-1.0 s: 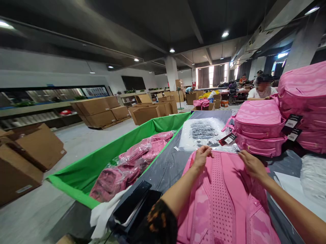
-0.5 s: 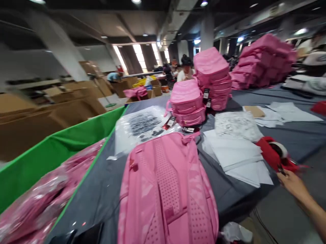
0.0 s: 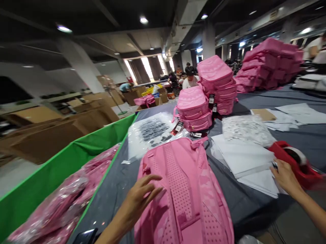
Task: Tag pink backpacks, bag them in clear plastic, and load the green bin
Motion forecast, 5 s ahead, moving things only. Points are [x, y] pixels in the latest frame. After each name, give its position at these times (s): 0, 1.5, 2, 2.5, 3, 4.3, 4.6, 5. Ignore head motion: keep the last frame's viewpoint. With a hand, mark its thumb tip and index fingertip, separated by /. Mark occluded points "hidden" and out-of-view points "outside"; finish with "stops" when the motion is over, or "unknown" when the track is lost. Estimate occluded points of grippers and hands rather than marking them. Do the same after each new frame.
pink backpack: [181, 193] [179, 189] [180, 182] [179, 186] [187, 201] [189, 180] [190, 181] [188, 184]
left hand: [158, 189]/[157, 195] [190, 147]/[193, 150] [162, 168]/[163, 167] [155, 148]/[156, 150] [162, 170]/[162, 167] [183, 163]/[175, 152] [182, 158]/[177, 151] [174, 160]/[174, 154]
right hand: [269, 165]/[268, 161] [188, 129]/[194, 127] [176, 146]/[176, 140] [178, 150]/[176, 145] [185, 164]/[181, 159] [187, 144]/[184, 140] [185, 143]/[182, 139] [182, 174]/[178, 166]

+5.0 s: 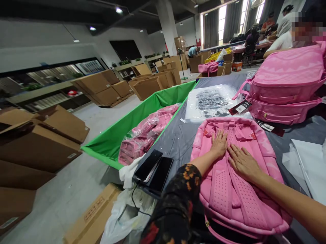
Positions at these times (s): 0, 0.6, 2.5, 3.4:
pink backpack: [237, 173] [236, 165] [212, 146] [229, 161]
clear plastic bag: [211, 103] [211, 103] [209, 102] [203, 108]
left hand: [227, 141]/[228, 135] [242, 180]/[240, 175] [232, 150]/[226, 130] [217, 130]/[214, 129]
right hand: [230, 158]/[227, 149] [234, 156]/[228, 150] [209, 119]/[209, 119] [217, 134]/[209, 125]

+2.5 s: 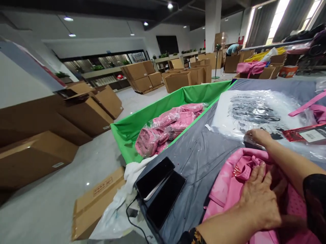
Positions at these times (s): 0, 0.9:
pink backpack: [260, 200] outside
clear plastic bag: [255, 115] [276, 135]
left hand: [297, 221]/[287, 175] [283, 180]/[270, 169]
right hand: [245, 137]/[244, 137] [286, 190]/[266, 163]

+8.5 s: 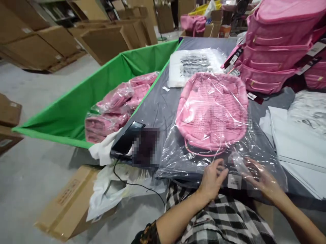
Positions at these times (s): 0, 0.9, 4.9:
clear plastic bag: [214, 129] [219, 130] [219, 141]
black hang tag with barcode: [235, 175] [246, 181] hidden
left hand: [226, 169]/[225, 160] [245, 176]/[235, 171] [167, 171]/[169, 175]

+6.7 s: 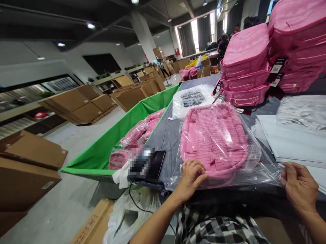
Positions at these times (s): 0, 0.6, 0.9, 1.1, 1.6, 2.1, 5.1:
pink backpack: [214, 141] [214, 141] [214, 141] [214, 141] [214, 141] [214, 141] [206, 139]
clear plastic bag: [219, 148] [215, 148] [210, 146] [210, 145] [212, 147] [213, 144] [212, 143]
left hand: [208, 174]/[205, 176] [209, 167]/[202, 171] [207, 167]/[200, 171] [208, 167]/[200, 171] [209, 166]/[201, 170] [209, 166]/[204, 167] [194, 164]/[190, 166]
right hand: [283, 162]/[283, 165] outside outside outside outside [227, 167]/[237, 169] [202, 170]/[213, 171]

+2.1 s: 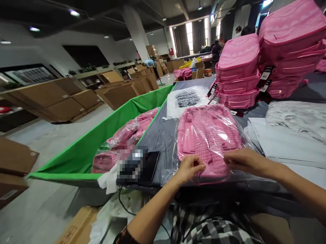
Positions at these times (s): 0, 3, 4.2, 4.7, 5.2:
pink backpack: [209, 139] [205, 139] hidden [191, 120] [118, 81]
clear plastic bag: [210, 144] [210, 143] hidden [194, 120] [118, 82]
left hand: [206, 166]/[201, 168] [191, 164]/[187, 167] unknown
right hand: [225, 166]/[234, 168] [201, 170]/[212, 171] unknown

